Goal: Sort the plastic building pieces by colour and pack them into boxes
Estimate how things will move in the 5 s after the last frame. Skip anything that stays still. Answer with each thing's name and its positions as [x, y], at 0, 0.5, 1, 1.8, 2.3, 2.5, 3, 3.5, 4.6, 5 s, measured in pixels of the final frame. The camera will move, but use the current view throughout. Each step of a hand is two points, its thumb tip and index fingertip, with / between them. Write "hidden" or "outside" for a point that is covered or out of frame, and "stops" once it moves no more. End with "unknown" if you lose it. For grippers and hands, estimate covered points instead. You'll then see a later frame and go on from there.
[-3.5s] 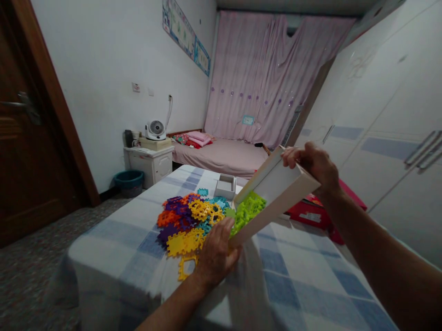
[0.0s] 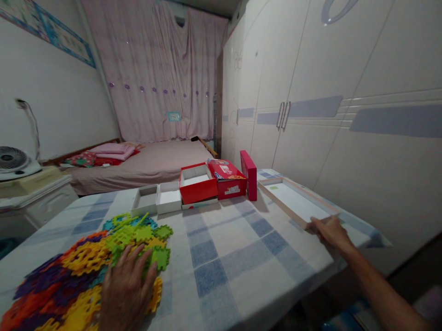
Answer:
shallow beige box tray: [293, 201] [279, 187] stops
pile of multicoloured plastic building pieces: [86, 276] [86, 276] [86, 276] [86, 276] [86, 276] [86, 276] [116, 274] [124, 270] [152, 260] [148, 259]
left hand: [152, 266]/[153, 251] [152, 266]/[152, 252] [152, 266]/[152, 252] [153, 265]/[153, 253] [123, 266]/[125, 252] [45, 284]/[38, 270] [88, 269]/[60, 267] [163, 241]/[154, 231] [133, 213]/[128, 217] [146, 223]/[140, 221]
right hand: [312, 218]/[325, 217] [281, 197]/[283, 199] [268, 190]/[269, 185] [258, 187]/[255, 180] [196, 245]/[192, 227] [183, 253]/[178, 235] [182, 260]/[178, 242] [188, 243]/[183, 231] [202, 228]/[200, 223] [201, 229]/[199, 224]

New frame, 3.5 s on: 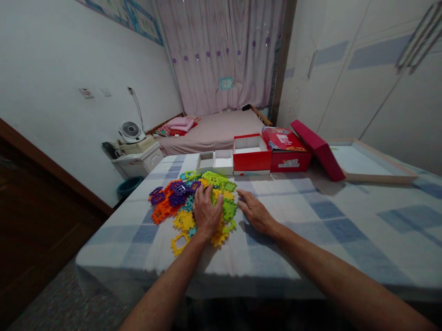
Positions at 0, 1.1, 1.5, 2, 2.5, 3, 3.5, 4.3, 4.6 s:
pile of multicoloured plastic building pieces: [195, 207] [208, 204] [208, 202] [213, 203] [210, 203] [215, 207] [225, 206] [224, 207] [229, 206]
left hand: [219, 195]/[212, 186] [197, 171]/[193, 174] [206, 180]/[201, 178] [227, 186]/[228, 181] [203, 182]/[202, 174] [182, 190]/[174, 184] [217, 179]/[215, 176] [206, 250]/[192, 218] [237, 256]/[222, 215]
right hand: [239, 202]/[235, 192] [253, 194]/[250, 189] [252, 195]/[249, 190] [254, 194]/[253, 188] [261, 191]/[260, 186] [258, 193]/[257, 188] [259, 193]/[257, 188] [264, 194]/[261, 186] [278, 201]/[278, 191]

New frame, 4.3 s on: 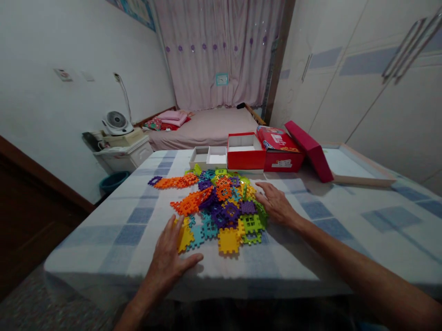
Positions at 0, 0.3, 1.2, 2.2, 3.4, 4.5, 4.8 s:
pile of multicoloured plastic building pieces: [218, 207] [222, 206] [228, 205] [230, 208] stops
purple frame building piece: [155, 180] [155, 180] [155, 180] [155, 180] [186, 178] [206, 179] [206, 179]
left hand: [197, 251]/[183, 217] [228, 257]/[214, 215] [256, 187]/[242, 169] [210, 176]/[209, 168] [188, 180]/[188, 176] [201, 212]/[192, 190] [198, 250]/[191, 210]
right hand: [258, 194]/[255, 186] [271, 201]/[271, 190] [277, 194]/[273, 189] [274, 197]/[271, 195] [274, 197]/[271, 195] [274, 196]/[270, 194] [274, 195]/[271, 190]

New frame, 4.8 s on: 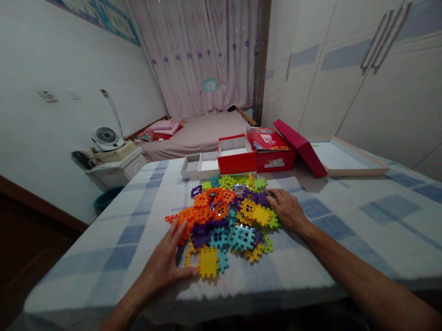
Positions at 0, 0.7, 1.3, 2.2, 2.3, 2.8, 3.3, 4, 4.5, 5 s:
pile of multicoloured plastic building pieces: [227, 219] [233, 217] [232, 215] [230, 213] [231, 212] [231, 215] [233, 215] [234, 214] stops
left hand: [194, 266]/[185, 222] [230, 210]/[226, 193] [233, 284]/[236, 232] [195, 206]/[184, 197] [194, 211]/[181, 201] [213, 200]/[207, 191] [214, 187]/[216, 182] [226, 222]/[225, 194] [209, 246]/[205, 208] [215, 222]/[215, 200]

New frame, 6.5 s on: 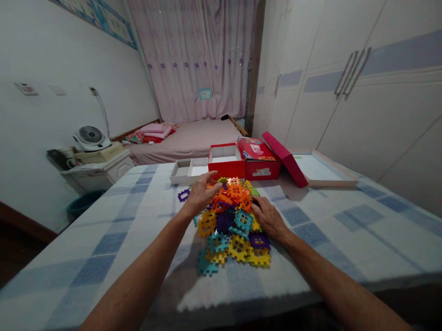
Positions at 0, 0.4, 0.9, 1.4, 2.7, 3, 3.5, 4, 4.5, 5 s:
pile of multicoloured plastic building pieces: [230, 223] [229, 221] [229, 221] [230, 221] [232, 214] [231, 213] [230, 217] [229, 219] [233, 220] [233, 215]
left hand: [221, 184]/[218, 175] [211, 226]/[206, 206] [211, 218]/[208, 211] [226, 192]/[219, 180] [204, 192]/[205, 192] [211, 192]/[214, 196] [199, 193]/[204, 195] [200, 193]/[205, 197] stops
right hand: [253, 204]/[249, 199] [253, 204]/[249, 198] [253, 204]/[248, 200] [255, 201]/[251, 195] [261, 248]/[258, 212] [233, 253]/[226, 217] [251, 209]/[252, 195] [240, 214]/[238, 202] [266, 203]/[263, 196] [271, 200]/[271, 197]

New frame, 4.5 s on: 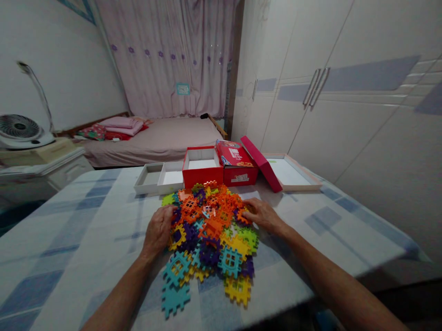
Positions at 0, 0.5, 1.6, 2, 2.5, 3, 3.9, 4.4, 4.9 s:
teal window building piece: [230, 261] [230, 261] [221, 240] [173, 208] [176, 212] stops
small bunch of orange building pieces: [227, 200] [227, 200] [227, 200] [227, 200] [227, 200] [225, 204] [264, 192] [280, 201] [280, 201]
left hand: [170, 208]/[178, 209] [169, 208]/[177, 210] [216, 244]/[225, 239] [169, 203]/[171, 199] [174, 209]/[180, 211] stops
right hand: [243, 212]/[241, 203] [249, 210]/[249, 205] [246, 256]/[238, 233] [239, 232]/[237, 232] [247, 217]/[243, 204] [227, 218]/[225, 195] [265, 194]/[262, 188] [288, 194]/[292, 185] [266, 181]/[269, 175]

